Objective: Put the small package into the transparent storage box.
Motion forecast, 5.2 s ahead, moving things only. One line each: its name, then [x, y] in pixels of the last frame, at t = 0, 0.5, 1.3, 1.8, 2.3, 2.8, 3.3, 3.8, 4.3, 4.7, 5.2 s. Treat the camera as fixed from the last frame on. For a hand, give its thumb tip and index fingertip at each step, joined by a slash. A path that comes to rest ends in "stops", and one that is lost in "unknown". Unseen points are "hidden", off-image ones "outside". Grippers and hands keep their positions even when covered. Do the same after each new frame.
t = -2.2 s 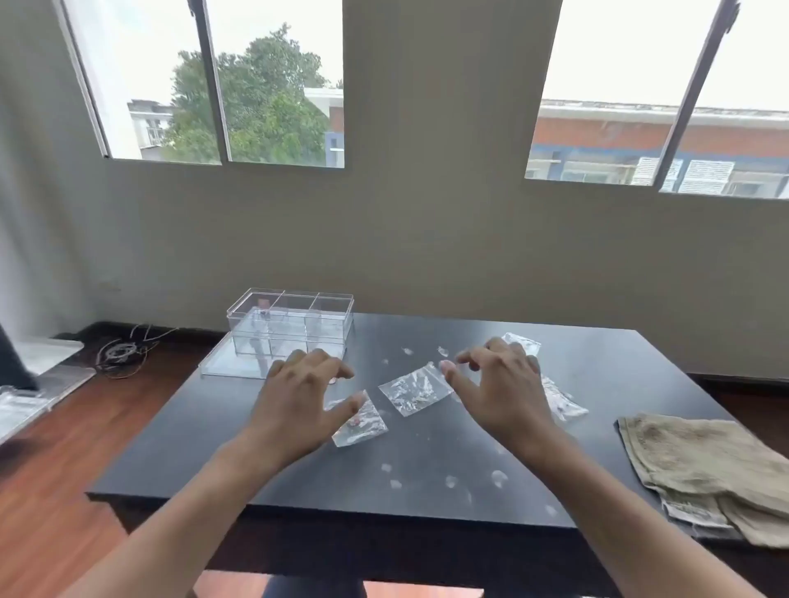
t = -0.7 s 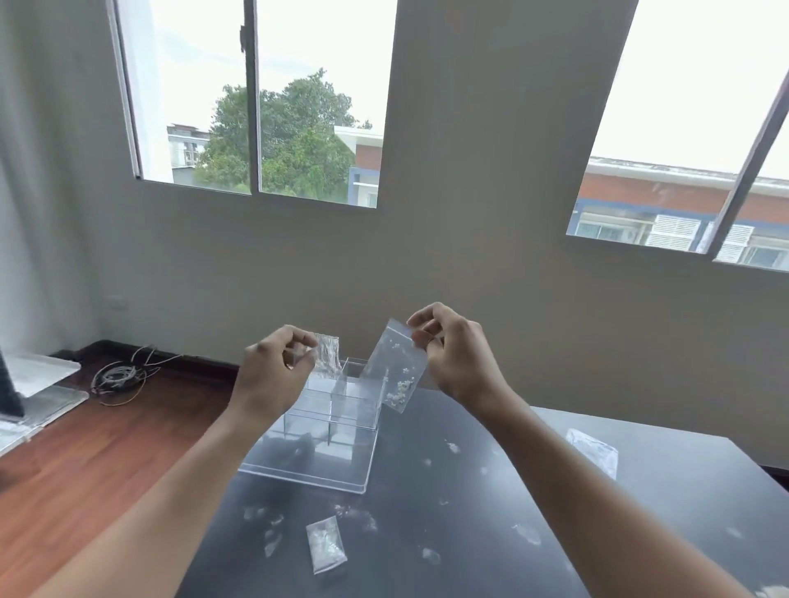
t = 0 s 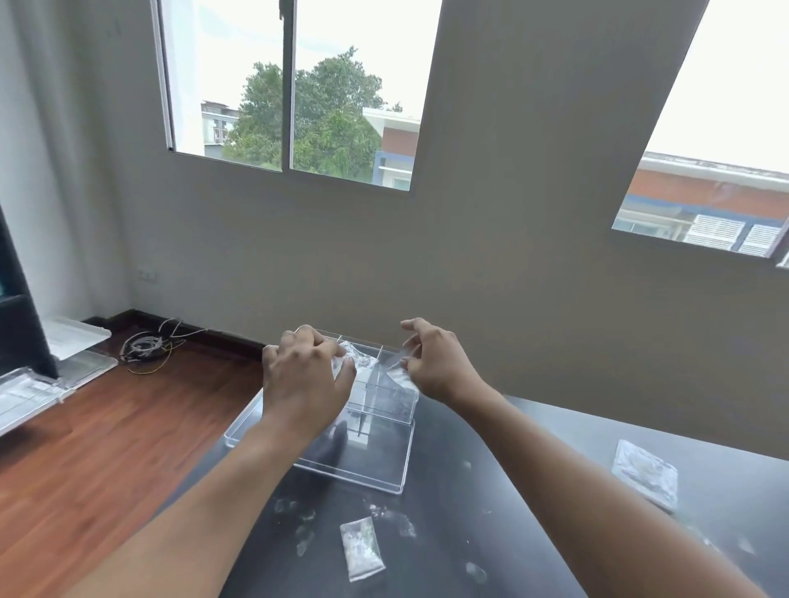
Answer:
small clear plastic bag: [351, 358] [338, 367] hidden hidden hidden hidden hidden hidden [344, 407] stops
clear zip bag with pale beads: [397, 372] [394, 377] [387, 380] [384, 381] [384, 380] [391, 390] [397, 409] stops
tiny white plastic packet: [361, 549] [361, 549] [361, 549] [361, 549] [361, 549] [361, 549] [361, 549] [361, 549] [361, 549] [369, 565] [346, 508]
clear zip bag with small parts: [700, 544] [700, 544] [700, 544] [700, 544] [700, 544] [700, 544] [700, 544] [700, 544] [658, 537] [625, 533] [647, 474]
left hand: [348, 355]/[341, 355] [347, 355]/[336, 363] [343, 357]/[340, 361] [342, 359]/[339, 361] [342, 359]/[337, 374] [338, 365]/[353, 374] [346, 373]/[337, 397] [356, 369]/[354, 376] [383, 573]/[368, 545] [389, 583]/[381, 569] [355, 538]/[366, 529]
right hand: [413, 361]/[405, 328] [411, 340]/[402, 336] [377, 394]/[383, 385] [381, 376]/[379, 363] [389, 367]/[394, 380] [365, 403]/[387, 418] [372, 419]/[390, 410] [393, 422]/[396, 392] [546, 507]/[545, 477] [662, 586]/[673, 596] [703, 540]/[693, 557]

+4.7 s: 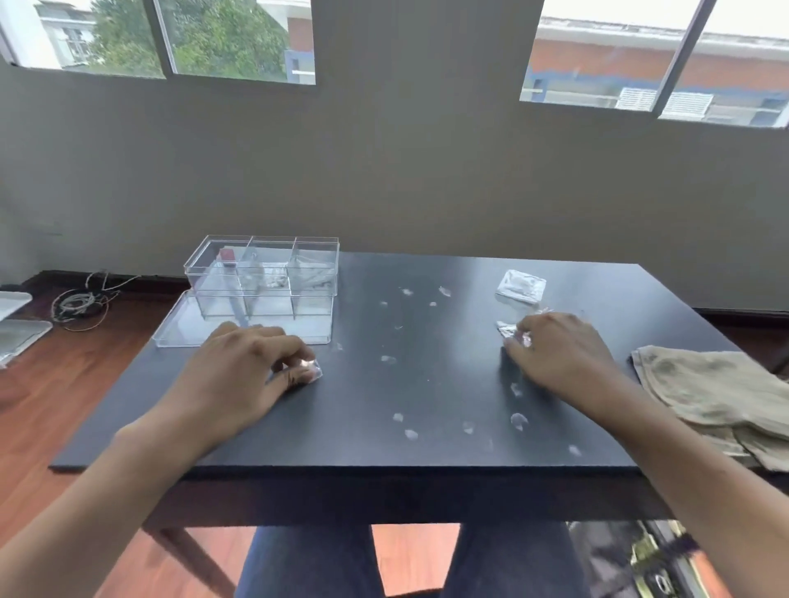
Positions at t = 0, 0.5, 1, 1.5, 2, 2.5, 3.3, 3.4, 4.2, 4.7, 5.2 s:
tiny white plastic packet: [308, 370] [280, 335] [222, 212] hidden hidden hidden hidden hidden hidden hidden hidden
clear zip bag with small parts: [510, 332] [513, 284] [328, 224] [245, 239] [238, 230] [258, 262] [251, 258] [249, 259] [249, 267] stops
clear zip bag with colored pieces: hidden hidden [348, 284] [293, 318] [293, 318] [293, 318] [293, 318] [298, 324] [215, 249] [223, 240] [230, 254]
left hand: [317, 366]/[313, 363] [286, 344]/[292, 336] [213, 199]/[219, 199] [205, 230]/[207, 233] [210, 243]/[219, 249] [213, 244]/[223, 249] [284, 312]/[265, 301] [283, 316]/[266, 303] [179, 232]/[174, 241] [179, 245]/[191, 232] [198, 258]/[206, 261]
right hand: [515, 339]/[525, 347] [533, 299]/[528, 312] [336, 211]/[343, 217] [270, 217]/[266, 220] [274, 216]/[263, 211] [294, 245]/[275, 255] [281, 279]/[290, 287] [279, 278]/[293, 289] stops

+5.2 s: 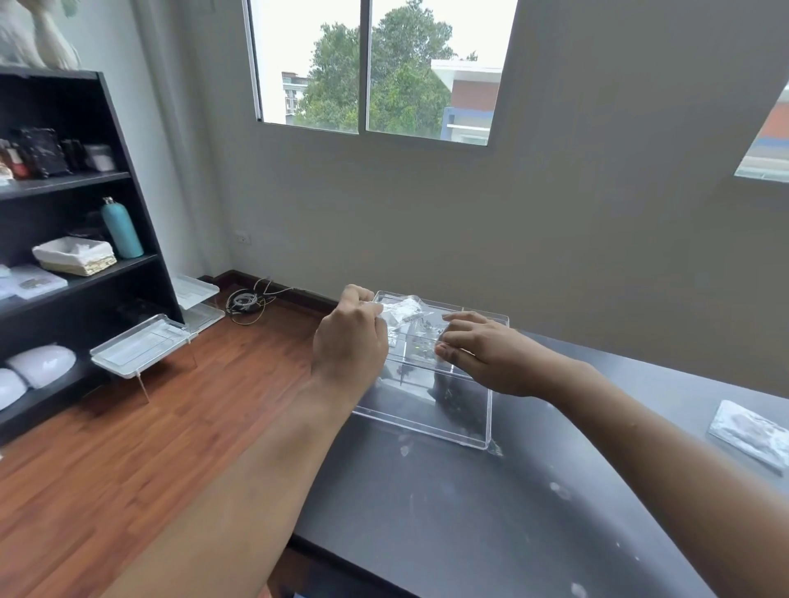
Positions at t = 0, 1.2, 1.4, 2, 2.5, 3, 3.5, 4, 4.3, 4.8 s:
flat whitish plastic package: [751, 435] [751, 435] [751, 435] [751, 435] [751, 435] [737, 428] [725, 421] [713, 415] [721, 403] [514, 310]
left hand: [374, 314]/[377, 316] [404, 325]/[394, 331] [399, 326]/[394, 326] [405, 330]/[381, 355] [410, 337]/[396, 353] [415, 339]/[393, 360] stops
right hand: [441, 345]/[452, 363] [438, 349]/[454, 365] [438, 350]/[454, 364] [442, 355]/[451, 358] [545, 349]/[554, 323] [708, 422]/[709, 426] [703, 418]/[724, 421] [728, 422]/[739, 439] [732, 417]/[738, 434] [528, 299]/[529, 306]

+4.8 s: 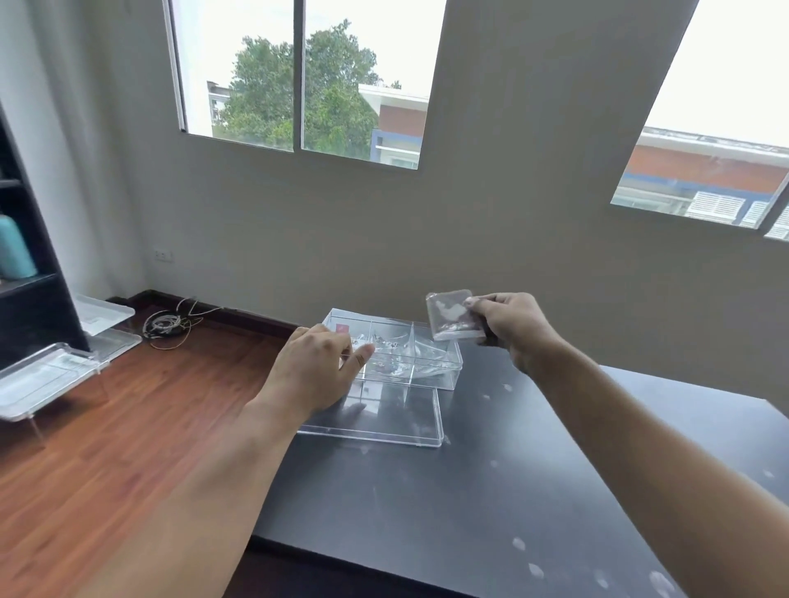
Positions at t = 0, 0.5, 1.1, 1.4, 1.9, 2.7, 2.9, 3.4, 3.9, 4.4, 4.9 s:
flat whitish plastic package: [454, 316] [427, 342] [414, 331] [420, 315] [431, 338] [434, 346] [437, 359] [436, 365] stops
left hand: [368, 346]/[342, 367] [365, 346]/[341, 367] [366, 344]/[342, 365] [365, 345]/[343, 363] [365, 347]/[341, 367] [366, 347]/[340, 368] [366, 349]/[337, 369] [366, 348]/[338, 368] [365, 348]/[340, 368] [369, 354]/[359, 358] [338, 397]/[322, 409]
right hand: [465, 306]/[466, 311] [450, 341]/[435, 314] [417, 345]/[422, 350] [446, 321]/[436, 307] [444, 339]/[446, 353] [455, 332]/[463, 339] [455, 338]/[456, 353] [421, 366]/[412, 365] [442, 347]/[419, 361] [412, 427]/[426, 411] [404, 459]/[414, 461]

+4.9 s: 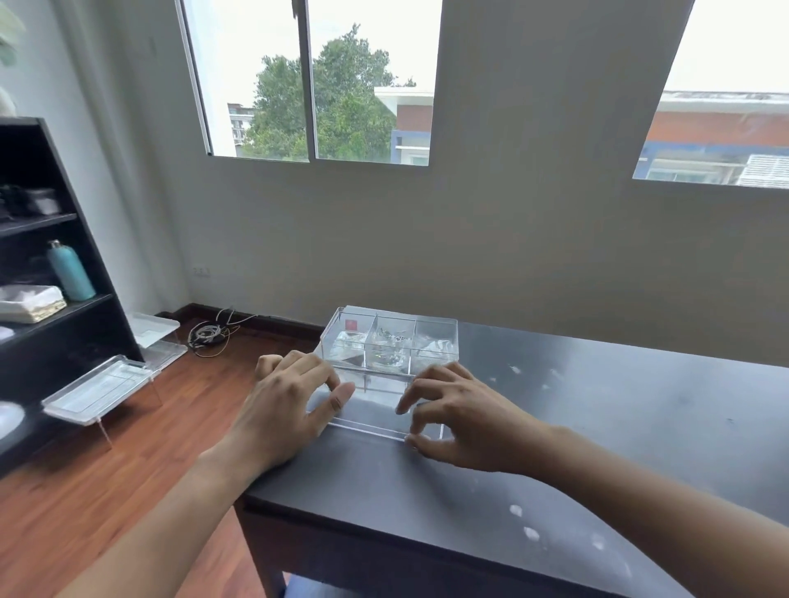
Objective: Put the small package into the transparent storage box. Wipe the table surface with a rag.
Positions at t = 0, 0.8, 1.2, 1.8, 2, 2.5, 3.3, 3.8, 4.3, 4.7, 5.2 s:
transparent box lid: [372, 406] [372, 348] [384, 305] [394, 328] [395, 327] [395, 325] [387, 321] stops
beige rag: hidden hidden hidden hidden hidden hidden outside outside [700, 504] [626, 415] [681, 432]
left hand: [344, 383]/[332, 395] [338, 340]/[305, 310] [348, 271]/[321, 262] [333, 315]/[333, 299] [333, 315]/[335, 300] [330, 312]/[336, 300] [407, 340]/[408, 332] [415, 371]/[416, 372] [378, 389]/[382, 387] [369, 392]/[376, 386] [375, 397]/[383, 384]
right hand: [406, 436]/[417, 439] [435, 319]/[433, 333] [427, 353]/[444, 257] [421, 367]/[434, 304] [419, 361]/[430, 308] [414, 352]/[429, 307] [469, 388]/[489, 319] outside [619, 475]/[607, 426] [557, 389]/[563, 364] [612, 406]/[614, 379]

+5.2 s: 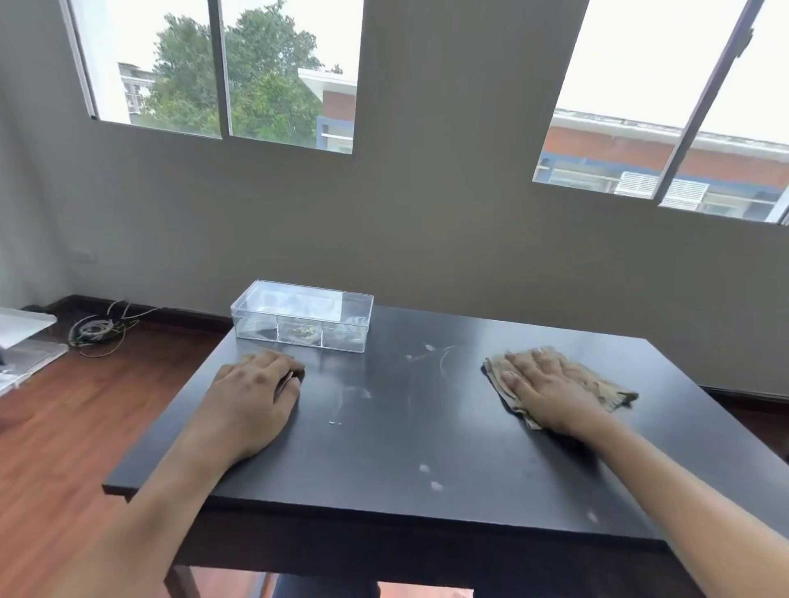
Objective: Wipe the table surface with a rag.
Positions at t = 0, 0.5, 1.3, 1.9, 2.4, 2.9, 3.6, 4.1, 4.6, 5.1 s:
beige rag: [555, 387] [554, 441] [625, 443] [538, 449] [430, 422] [337, 437] [513, 423] [602, 471] [563, 442] [646, 454]
left hand: [292, 378]/[300, 366] [295, 381]/[303, 369] [300, 387]/[312, 376] [300, 386]/[309, 377] [300, 388]/[310, 379] [246, 392]/[262, 379] [310, 418]/[311, 397] [426, 421]/[418, 398] [442, 419]/[433, 403] [434, 399]/[437, 394]
right hand: [507, 373]/[510, 350] [527, 454]/[509, 410] [580, 444]/[564, 404] [516, 474]/[494, 423] [369, 427]/[378, 378] [274, 444]/[287, 389] [455, 416]/[466, 379] [536, 470]/[537, 415] [488, 440]/[490, 393] [574, 441]/[564, 405]

